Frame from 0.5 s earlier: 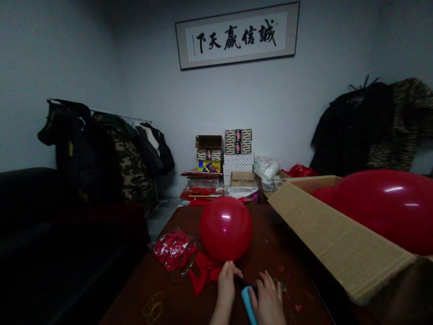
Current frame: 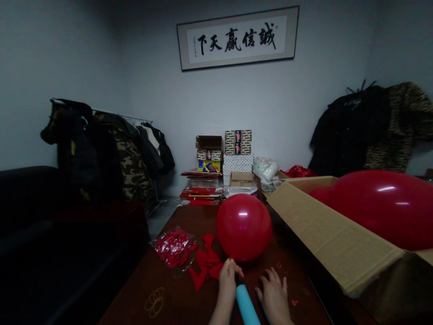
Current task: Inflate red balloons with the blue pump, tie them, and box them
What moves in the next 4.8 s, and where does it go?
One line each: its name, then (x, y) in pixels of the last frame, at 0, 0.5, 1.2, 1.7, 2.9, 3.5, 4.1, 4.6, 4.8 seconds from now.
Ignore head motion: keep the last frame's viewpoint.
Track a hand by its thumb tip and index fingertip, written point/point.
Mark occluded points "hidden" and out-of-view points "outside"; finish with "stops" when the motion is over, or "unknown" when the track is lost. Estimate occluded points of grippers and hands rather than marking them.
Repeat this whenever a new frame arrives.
inflated red balloon: (244, 227) (244, 230) (235, 226) (234, 198) (224, 218) (231, 218) (232, 247) (234, 217) (243, 247)
left hand: (233, 257)/(238, 270) (233, 261)/(238, 273) (239, 255)/(247, 259) (225, 238)/(228, 241) (233, 224)/(240, 223) (234, 225)/(239, 226) (235, 228)/(240, 231) (236, 230)/(242, 233) (239, 230)/(244, 233)
right hand: (261, 286)/(259, 278) (260, 282)/(255, 280) (253, 265)/(248, 260) (254, 244)/(250, 242) (239, 217)/(236, 219) (245, 235)/(244, 240) (246, 235)/(250, 242) (242, 240)/(244, 234) (242, 236)/(243, 232)

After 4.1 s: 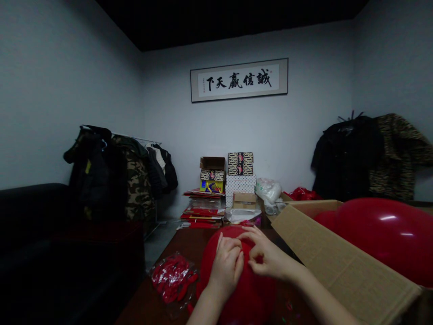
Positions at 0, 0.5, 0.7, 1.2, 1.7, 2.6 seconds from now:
inflated red balloon: (238, 275) (239, 241) (249, 275) (245, 279) (260, 262) (245, 253)
left hand: (241, 254)/(246, 257) (242, 255)/(248, 259) (245, 255)/(250, 259) (245, 264)/(253, 262) (242, 261)/(248, 260) (236, 265)/(238, 263)
right hand: (252, 262)/(256, 270) (249, 267)/(250, 260) (248, 262)/(249, 258) (249, 267)/(244, 259) (245, 264)/(238, 250) (243, 260)/(242, 261)

